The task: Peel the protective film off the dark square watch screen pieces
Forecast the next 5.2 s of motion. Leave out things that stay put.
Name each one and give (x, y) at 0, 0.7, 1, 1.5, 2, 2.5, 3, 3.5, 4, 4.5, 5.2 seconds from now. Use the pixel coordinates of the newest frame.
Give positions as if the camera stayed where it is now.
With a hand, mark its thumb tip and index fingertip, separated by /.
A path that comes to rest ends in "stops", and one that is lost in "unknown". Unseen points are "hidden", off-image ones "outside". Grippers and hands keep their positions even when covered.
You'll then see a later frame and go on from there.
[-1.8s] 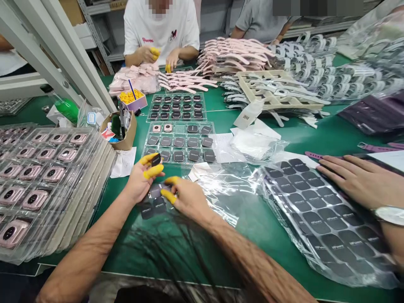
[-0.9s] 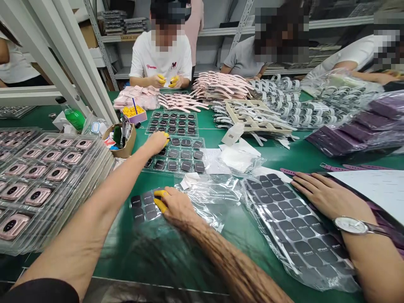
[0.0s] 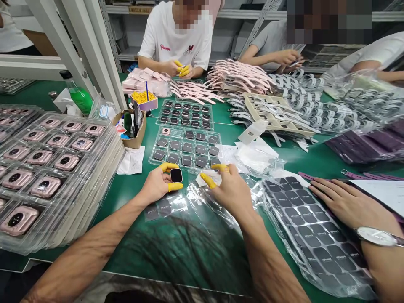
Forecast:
pink smartwatch body with dark screen: (176, 175) (177, 182) (177, 182) (171, 172) (174, 174) (184, 187) (184, 188) (184, 185) (185, 186) (189, 188) (190, 191)
small white wiping cloth: (208, 178) (181, 178) (191, 179) (199, 175) stops
dark square screen sticker: hidden hidden hidden hidden (168, 214) (186, 187) (185, 188) (185, 185) (186, 186) (190, 187) (189, 190)
left hand: (185, 187)/(178, 169) (183, 194)/(184, 179) (183, 193)/(183, 177) (179, 181)/(177, 169) (182, 186)/(178, 169) (187, 199)/(189, 182) (187, 199)/(190, 183) (187, 197)/(188, 181) (189, 202)/(190, 181) (192, 201)/(189, 182) (196, 205)/(189, 185)
right hand: (205, 178)/(210, 177) (185, 180)/(184, 179) (186, 179)/(187, 178) (168, 198)/(167, 194) (182, 210)/(174, 214) (187, 186)/(190, 182) (187, 186)/(190, 183) (194, 178)/(200, 174) (179, 185)/(184, 184) (183, 191)/(181, 185) (188, 184)/(189, 194)

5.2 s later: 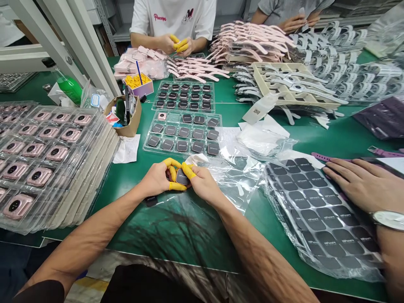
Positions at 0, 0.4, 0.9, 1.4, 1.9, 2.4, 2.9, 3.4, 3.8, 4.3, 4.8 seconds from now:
pink smartwatch body with dark screen: (182, 177) (168, 156) (173, 119) stops
pink smartwatch body with dark screen: (162, 116) (162, 116) (166, 130) (170, 148) (175, 170) (174, 164) (178, 170) (171, 156) (175, 159) stops
small white wiping cloth: (196, 160) (196, 160) (196, 160) (196, 160) (197, 161) (198, 162) (184, 169) (197, 165) stops
small clear sheet of dark stickers: (160, 199) (160, 199) (150, 190) (151, 190) (157, 198) (157, 198) (157, 198) (150, 195) (151, 197) (152, 197) (151, 201)
dark square screen sticker: (182, 177) (168, 156) hidden hidden hidden hidden hidden hidden hidden hidden hidden
left hand: (188, 190)/(182, 172) (175, 169)/(168, 152) (164, 118)/(164, 104) (160, 117)/(162, 118) (184, 175)/(178, 172) (179, 177)/(173, 157) (177, 182)/(177, 165) (170, 167)/(167, 154) (173, 171)/(170, 156) stops
right hand: (181, 171)/(182, 180) (179, 169)/(175, 169) (165, 186)/(160, 180) (164, 186)/(161, 179) (189, 173)/(179, 170) (195, 164)/(201, 155) (175, 171)/(174, 169) (154, 203)/(144, 194) (155, 190)/(149, 190) (165, 190)/(151, 193) (168, 196)/(150, 199)

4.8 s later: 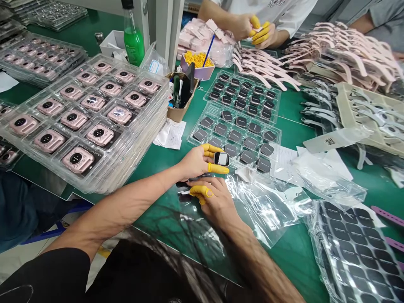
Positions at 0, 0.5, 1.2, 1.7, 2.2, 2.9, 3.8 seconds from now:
pink smartwatch body with dark screen: (221, 158) (222, 158) (223, 157) (223, 163) (227, 175) (228, 176) (226, 172)
dark square screen sticker: hidden hidden hidden (204, 215) (237, 178) (232, 177) (226, 172)
left hand: (229, 173)/(222, 154) (231, 172)/(223, 153) (233, 172)/(223, 153) (230, 177)/(225, 155) (231, 189)/(232, 169) (228, 189)/(231, 171) (231, 186)/(229, 167)
right hand: (205, 194)/(189, 192) (193, 197)/(195, 182) (198, 183)/(190, 184) (221, 211)/(211, 215) (245, 174)/(240, 172) (239, 173)/(236, 171) (262, 168)/(259, 162)

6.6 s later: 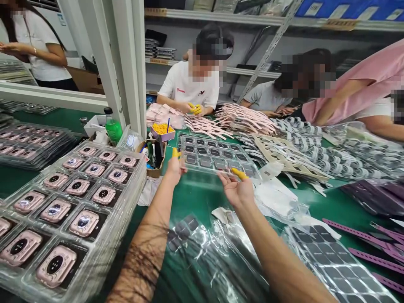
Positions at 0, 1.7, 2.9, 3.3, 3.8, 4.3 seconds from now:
pink smartwatch body with dark screen: (57, 265) (57, 265) (217, 234) (212, 224) (205, 218) hidden
clear plastic tray of watches: (215, 157) (207, 148) stops
small white wiping cloth: (222, 215) hidden hidden hidden (233, 221) (210, 214)
right hand: (233, 173)/(234, 170) (219, 230)/(206, 224) (225, 238)/(221, 229) (228, 234)/(225, 234) (225, 223)/(226, 217) (212, 223)/(205, 219)

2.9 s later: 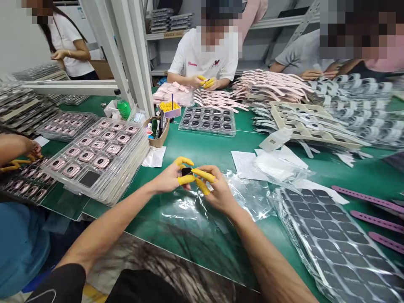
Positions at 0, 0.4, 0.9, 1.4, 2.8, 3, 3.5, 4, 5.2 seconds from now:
pink smartwatch body with dark screen: (186, 172) (190, 171) (188, 169) hidden (186, 166) (182, 162) (179, 157) (180, 156) (193, 176)
small white wiping cloth: hidden hidden (214, 174) (191, 165) (205, 167) (207, 162) stops
small clear sheet of dark stickers: (179, 205) (179, 205) (179, 205) (179, 205) (179, 205) (179, 205) (179, 205) (182, 182) (179, 173)
right hand: (201, 182)/(195, 173) (203, 179)/(201, 179) (210, 178)/(213, 175) (196, 175)/(191, 173) (204, 171)/(206, 166) (193, 174)/(192, 169) (191, 168)/(191, 164) (195, 170)/(192, 171) (197, 174)/(201, 176)

